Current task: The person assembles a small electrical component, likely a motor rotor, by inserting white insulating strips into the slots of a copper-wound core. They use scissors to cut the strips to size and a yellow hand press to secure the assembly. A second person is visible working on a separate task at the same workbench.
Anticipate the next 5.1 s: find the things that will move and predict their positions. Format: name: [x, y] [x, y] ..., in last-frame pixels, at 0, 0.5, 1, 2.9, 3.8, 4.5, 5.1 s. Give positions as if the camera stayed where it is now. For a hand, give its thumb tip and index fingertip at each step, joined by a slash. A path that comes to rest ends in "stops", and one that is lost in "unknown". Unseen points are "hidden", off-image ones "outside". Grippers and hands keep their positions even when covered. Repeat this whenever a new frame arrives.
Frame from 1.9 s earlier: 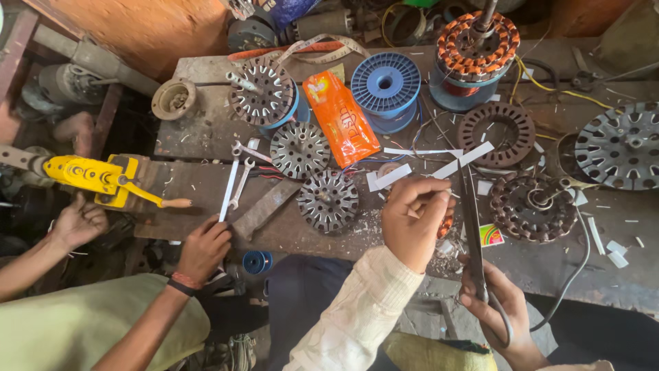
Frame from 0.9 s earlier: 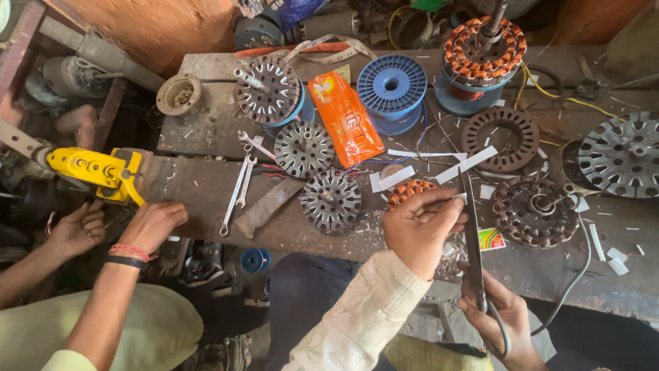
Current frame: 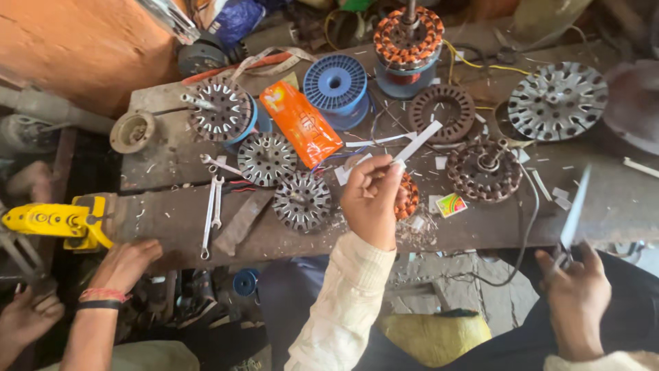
large metal scissors: [568, 235] [552, 249] hidden hidden hidden hidden hidden
small white insulation paper piece: [399, 165] [363, 159] [376, 158] hidden [431, 209] [442, 216] hidden
left hand: [394, 172]/[387, 162] [360, 164]/[357, 156] [371, 163]/[369, 156] [395, 180]/[403, 179] [423, 214]/[428, 209] [434, 218]/[434, 216] [385, 192]/[380, 186]
right hand: [540, 255]/[570, 246] [518, 208]/[533, 190] unknown

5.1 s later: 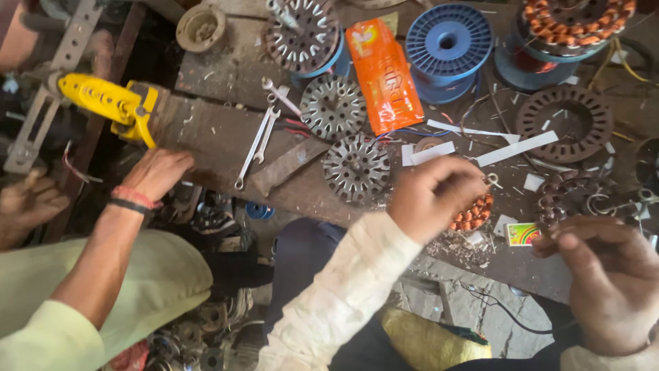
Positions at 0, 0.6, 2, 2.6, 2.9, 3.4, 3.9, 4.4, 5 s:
copper-wound motor core with shaft: [470, 206] [454, 192] [485, 232] [489, 238] stops
left hand: [481, 191]/[477, 181] [451, 179]/[434, 158] [490, 242]/[493, 217] [491, 245]/[496, 224] [488, 247]/[491, 225] [489, 255]/[486, 227] [487, 252]/[483, 227] [490, 254]/[486, 229] [494, 251]/[487, 227]
right hand: [565, 240]/[567, 241] [552, 226]/[561, 226] [505, 253]/[513, 254] [508, 255]/[511, 253] [510, 256]/[505, 252] [508, 261]/[502, 253] [504, 260]/[506, 255] [500, 260]/[503, 255] [506, 260]/[509, 249]

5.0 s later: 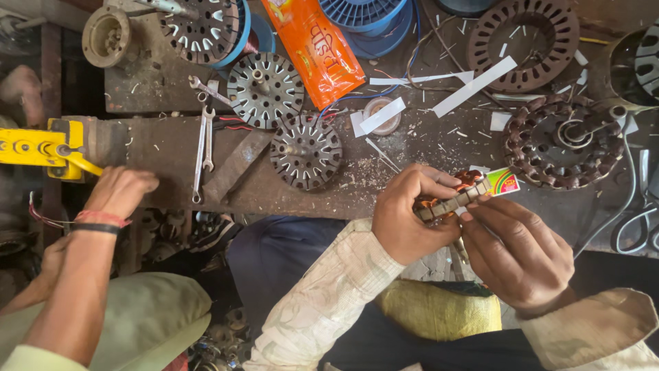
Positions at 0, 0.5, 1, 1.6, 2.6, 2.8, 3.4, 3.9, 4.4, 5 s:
copper-wound motor core with shaft: [453, 200] [456, 200] [451, 190] [441, 190] [446, 190] [446, 191] [451, 178] [463, 176] [464, 174] [469, 174]
small white insulation paper piece: [460, 211] [463, 210] [463, 198] [458, 195] hidden hidden hidden hidden hidden hidden
left hand: [461, 215]/[445, 193] [464, 215]/[449, 194] [459, 208]/[451, 179] [456, 204]/[451, 175] [461, 205]/[456, 176] [462, 203]/[455, 175] [462, 192]/[455, 164] [467, 185]/[445, 158] [462, 180]/[442, 168] [461, 179]/[449, 167]
right hand: [472, 225]/[470, 214] [480, 229]/[470, 210] [475, 209]/[487, 189] [467, 196]/[479, 187] [473, 201]/[483, 191] [471, 201]/[483, 189] [486, 269]/[496, 243] [487, 182]/[496, 152] [482, 187]/[493, 158] [481, 187]/[492, 158]

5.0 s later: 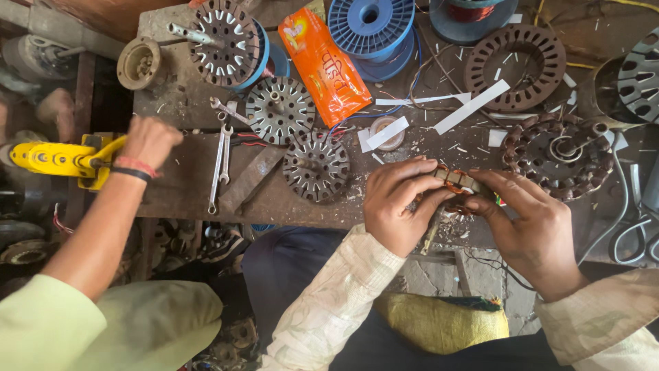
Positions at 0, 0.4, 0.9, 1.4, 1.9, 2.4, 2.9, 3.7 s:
right hand: [468, 199]/[477, 173] [468, 201]/[474, 175] [466, 202]/[473, 175] [469, 198]/[475, 172] [470, 202]/[466, 191] [478, 199]/[473, 195] [474, 193]/[474, 190] [461, 194]/[466, 185]

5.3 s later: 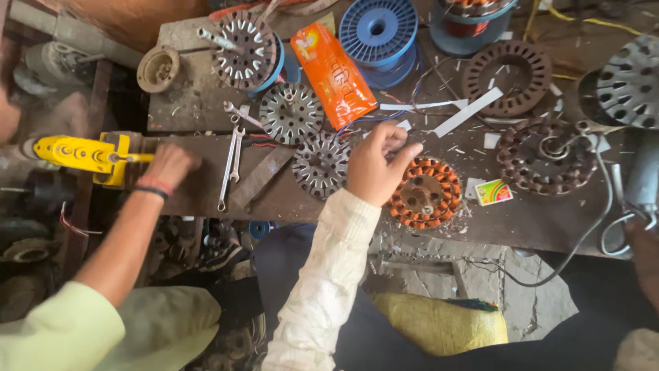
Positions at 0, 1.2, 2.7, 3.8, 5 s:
large metal scissors: [622, 218] [496, 252] [475, 221] [478, 234] [478, 232]
long white insulation paper strip: [468, 112] [483, 119] [496, 134] [480, 129] [480, 129]
left hand: [422, 150]/[405, 139] [432, 144]/[435, 124] [445, 162]/[445, 150] [444, 165]/[444, 154] [445, 165]/[446, 145]
right hand: [611, 233]/[650, 222] [502, 306]/[487, 246] [462, 262]/[463, 221] [465, 276]/[464, 234] [465, 277]/[465, 233]

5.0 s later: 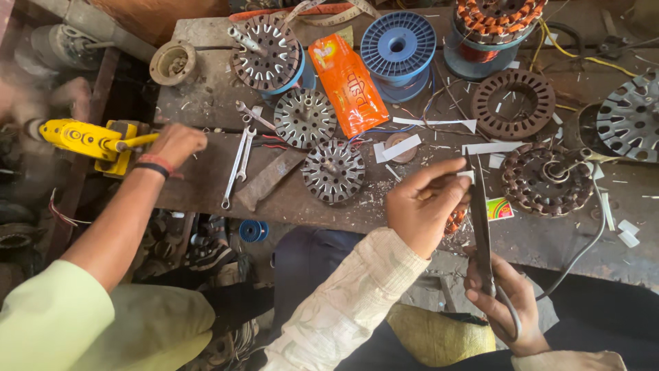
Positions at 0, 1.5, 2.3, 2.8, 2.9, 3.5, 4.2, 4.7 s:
large metal scissors: [484, 253] [648, 279] [593, 270] [603, 203] stops
small white insulation paper piece: [465, 177] [455, 176] [431, 154] [470, 189] [473, 192] [478, 206] [486, 217] [489, 208]
left hand: [461, 184]/[463, 166] [453, 184]/[446, 159] [428, 163]/[422, 154] [458, 196]/[454, 186] [462, 205]/[460, 195] [467, 210]/[469, 205] [472, 213]/[473, 203] [484, 216]/[478, 204]
right hand: [467, 296]/[468, 253] [603, 277]/[650, 272] [596, 278]/[618, 275] [496, 197]/[505, 176] [482, 195]/[491, 178] [479, 215]/[487, 209] [485, 219]/[497, 208] [497, 210]/[506, 199]

